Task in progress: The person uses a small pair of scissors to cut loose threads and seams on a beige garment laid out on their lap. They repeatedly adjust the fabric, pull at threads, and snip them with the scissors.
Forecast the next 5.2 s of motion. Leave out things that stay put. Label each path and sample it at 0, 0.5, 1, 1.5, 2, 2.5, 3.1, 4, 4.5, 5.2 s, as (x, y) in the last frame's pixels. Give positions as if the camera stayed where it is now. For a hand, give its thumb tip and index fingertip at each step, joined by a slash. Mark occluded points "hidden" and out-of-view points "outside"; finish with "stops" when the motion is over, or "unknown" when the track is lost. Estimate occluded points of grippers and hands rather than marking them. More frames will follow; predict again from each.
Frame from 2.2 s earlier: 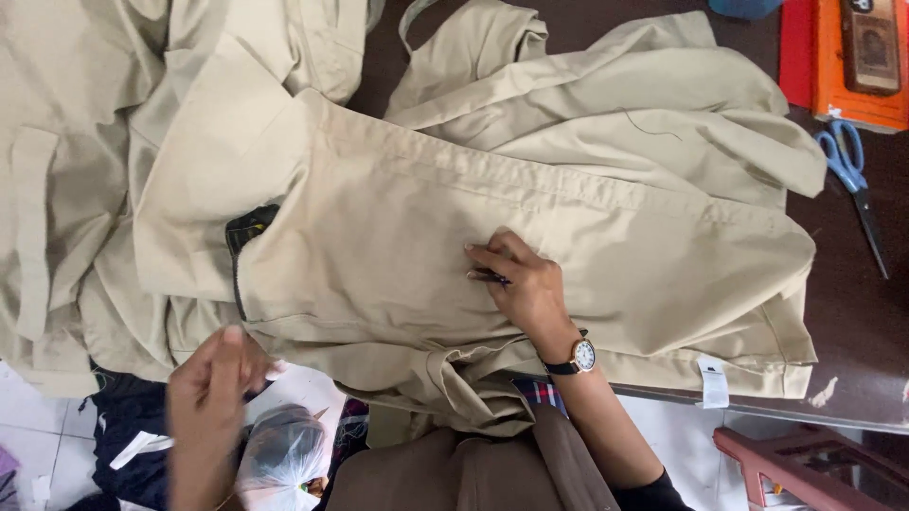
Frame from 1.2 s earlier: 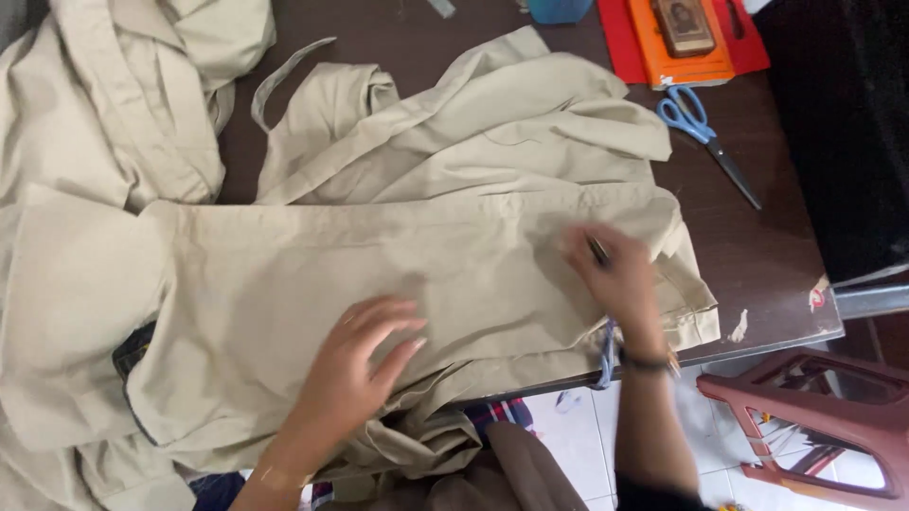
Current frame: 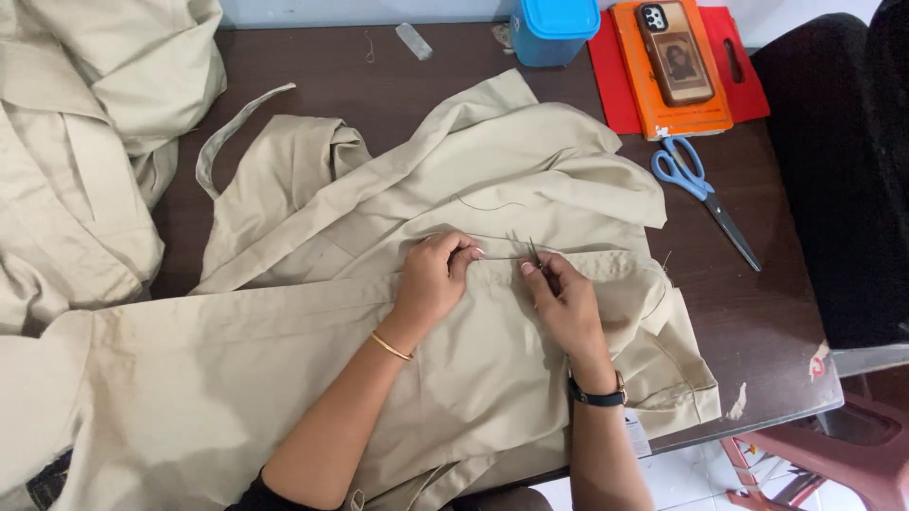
small black thread snips with blue lanyard: (541, 265) (524, 274) (500, 276) (502, 275) (499, 276) (498, 273) (497, 275) (493, 272) (531, 261) (736, 304)
left hand: (484, 249)/(477, 253) (487, 257)/(484, 257) (487, 247)/(480, 251) (490, 248)/(479, 253) (489, 251)/(481, 257) (487, 250)/(479, 256) (485, 246)/(479, 252) (486, 248)/(479, 256) (440, 219)/(456, 238) (496, 329)/(495, 348)
right hand: (532, 269)/(529, 269) (507, 276)/(521, 283) (488, 283)/(503, 289) (491, 279)/(505, 289) (490, 280)/(497, 280) (489, 282)/(499, 284) (484, 281)/(498, 286) (483, 277)/(495, 288) (516, 265)/(525, 271) (723, 274)/(704, 295)

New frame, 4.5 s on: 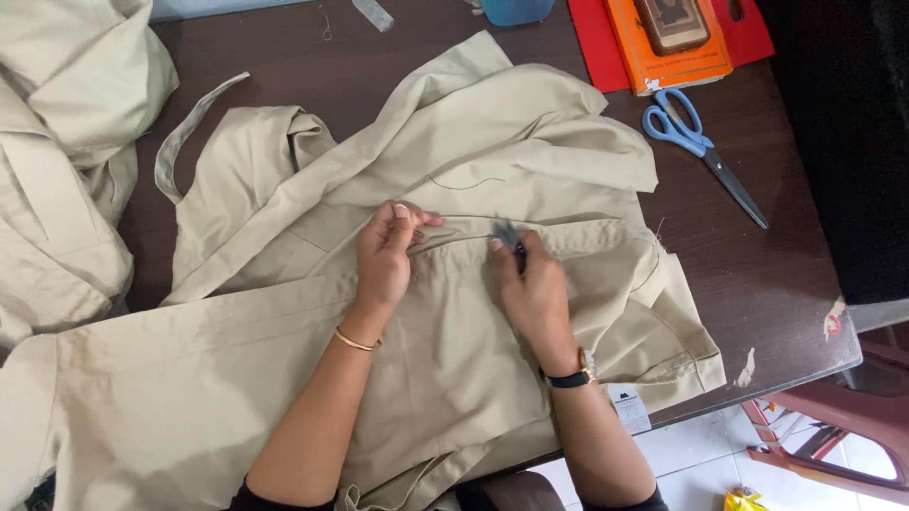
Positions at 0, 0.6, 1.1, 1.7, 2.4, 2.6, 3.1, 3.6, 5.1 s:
small black thread snips with blue lanyard: (513, 241) (732, 273) (714, 284) (515, 394) (441, 348) (444, 346) (439, 345) (439, 348) (331, 399)
beige garment with dark collar lining: (376, 305) (389, 309) (390, 311) (328, 390) (320, 343) (322, 341) (316, 349) (321, 343) (304, 366)
left hand: (408, 206)/(428, 224) (460, 325)/(461, 344) unknown
right hand: (497, 246)/(508, 252) (716, 241)/(697, 265) (667, 279)/(673, 277) (471, 410)/(464, 405) (406, 357)/(409, 347) (405, 355)/(411, 345) (403, 355)/(410, 345) (402, 354)/(409, 346) (313, 407)/(324, 397)

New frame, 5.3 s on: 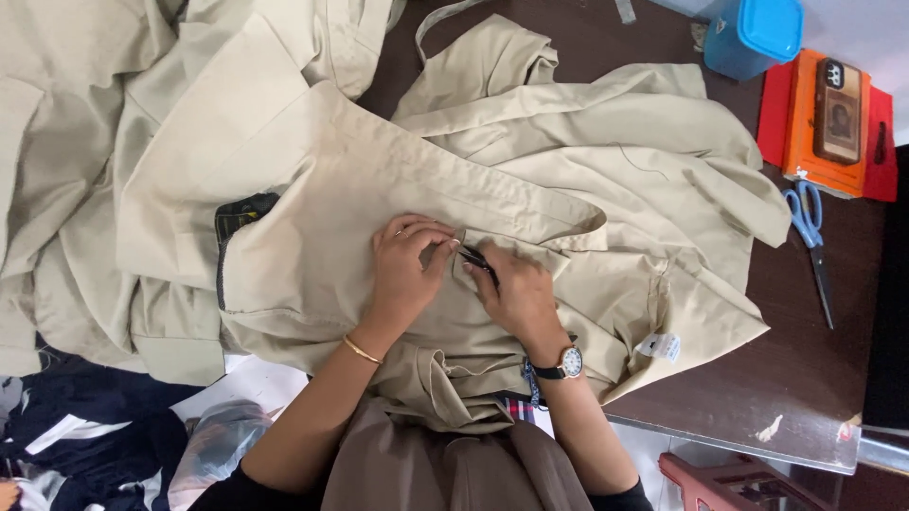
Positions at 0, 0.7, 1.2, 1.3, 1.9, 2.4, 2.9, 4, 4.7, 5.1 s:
small black thread snips with blue lanyard: (477, 258) (472, 252) (506, 244) (508, 243) (512, 242) (512, 241) (509, 242) (491, 280) (481, 288) (482, 285)
left hand: (456, 240)/(451, 244) (459, 242)/(451, 248) (435, 258)/(433, 262) (441, 258)/(440, 258) (459, 258)/(448, 268) (467, 271)/(455, 258) (456, 270)/(453, 273) (464, 264)/(466, 270) (458, 256)/(457, 262) (457, 260)/(462, 267)
right hand: (471, 263)/(479, 262) (469, 258)/(480, 257) (494, 244)/(494, 249) (495, 240)/(496, 247) (496, 242)/(503, 248) (494, 241)/(502, 248) (494, 244)/(504, 251) (472, 281)/(493, 281) (470, 294)/(488, 292) (468, 288)/(487, 289)

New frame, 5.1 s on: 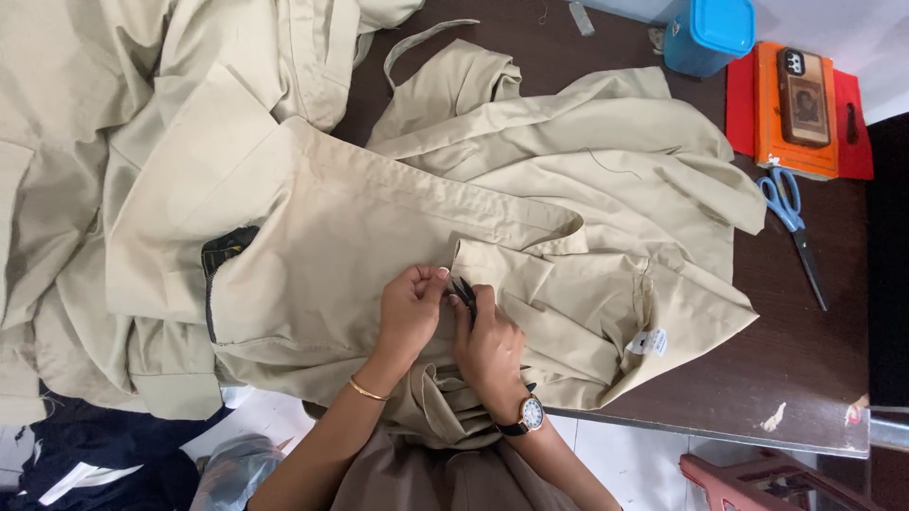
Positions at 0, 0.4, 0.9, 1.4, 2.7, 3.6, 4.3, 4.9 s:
small black thread snips with blue lanyard: (466, 295) (475, 294) (470, 291) (476, 303) (486, 307) stops
left hand: (440, 274)/(446, 280) (450, 275)/(457, 280) (456, 274)/(463, 282) (447, 268)/(456, 279) (457, 280)/(463, 282) (462, 279)/(468, 282) (465, 281)/(469, 287) (465, 282)/(468, 290)
right hand: (452, 300)/(471, 299) (462, 297)/(477, 296) (464, 297)/(473, 297) (461, 301)/(474, 300) (468, 307)/(483, 310) (472, 306)/(478, 314) (474, 307)/(483, 313) (483, 308)/(493, 317)

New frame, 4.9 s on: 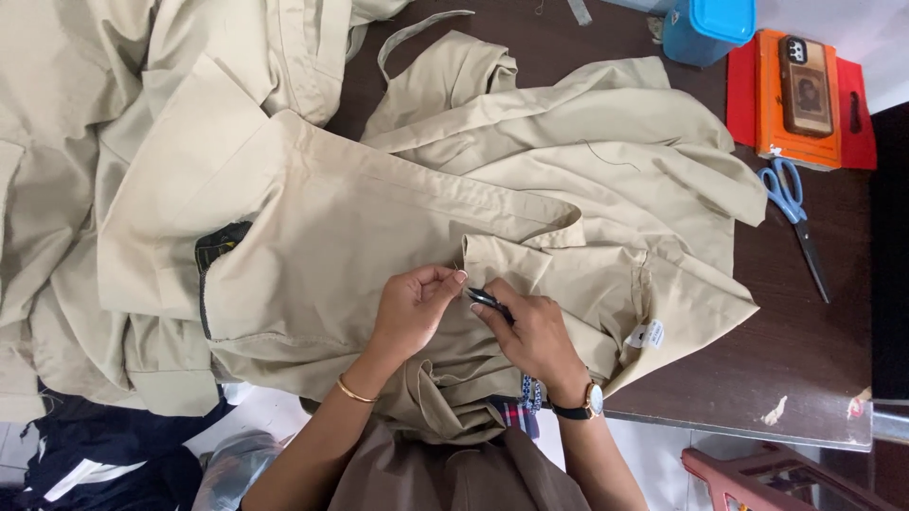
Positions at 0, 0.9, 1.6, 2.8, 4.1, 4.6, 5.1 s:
small black thread snips with blue lanyard: (487, 299) (496, 288) (508, 280) (476, 364) (873, 422) hidden hidden
beige garment with dark collar lining: (460, 227) (459, 228) (461, 232) (455, 238) (477, 244) (490, 248) (504, 251)
left hand: (460, 276)/(464, 284) (432, 269)/(439, 274) (451, 288)/(454, 294) (453, 351)/(462, 350) (267, 387)/(285, 378) (306, 264)/(270, 197) (360, 219)/(338, 182)
right hand: (479, 302)/(489, 311) (481, 292)/(483, 296) (474, 287)/(476, 245) (471, 374)/(484, 369) (815, 378)/(812, 393) unknown

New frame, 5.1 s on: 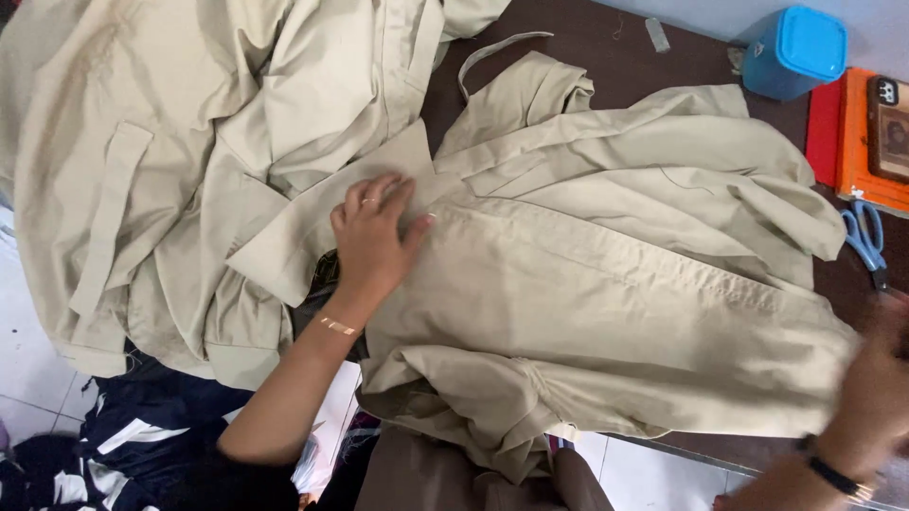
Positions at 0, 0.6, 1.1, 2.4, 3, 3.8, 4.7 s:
small black thread snips with blue lanyard: hidden (506, 219) (502, 224) (503, 225) (372, 299) (383, 305) (386, 314)
beige garment with dark collar lining: (568, 270) (563, 264) (549, 257) (545, 265) (524, 265) (528, 268) (530, 269)
left hand: (432, 225)/(416, 189) (416, 198)/(419, 198) (422, 199)/(416, 184) (275, 283)/(278, 298) (317, 301)/(317, 278) (329, 309)/(321, 284) (280, 270)/(304, 306)
right hand: (842, 282)/(853, 278) (485, 208)/(478, 201) (481, 210)/(476, 202) (482, 212)/(478, 207) (371, 290)/(347, 294) (368, 306)/(371, 314) (364, 320)/(365, 317)

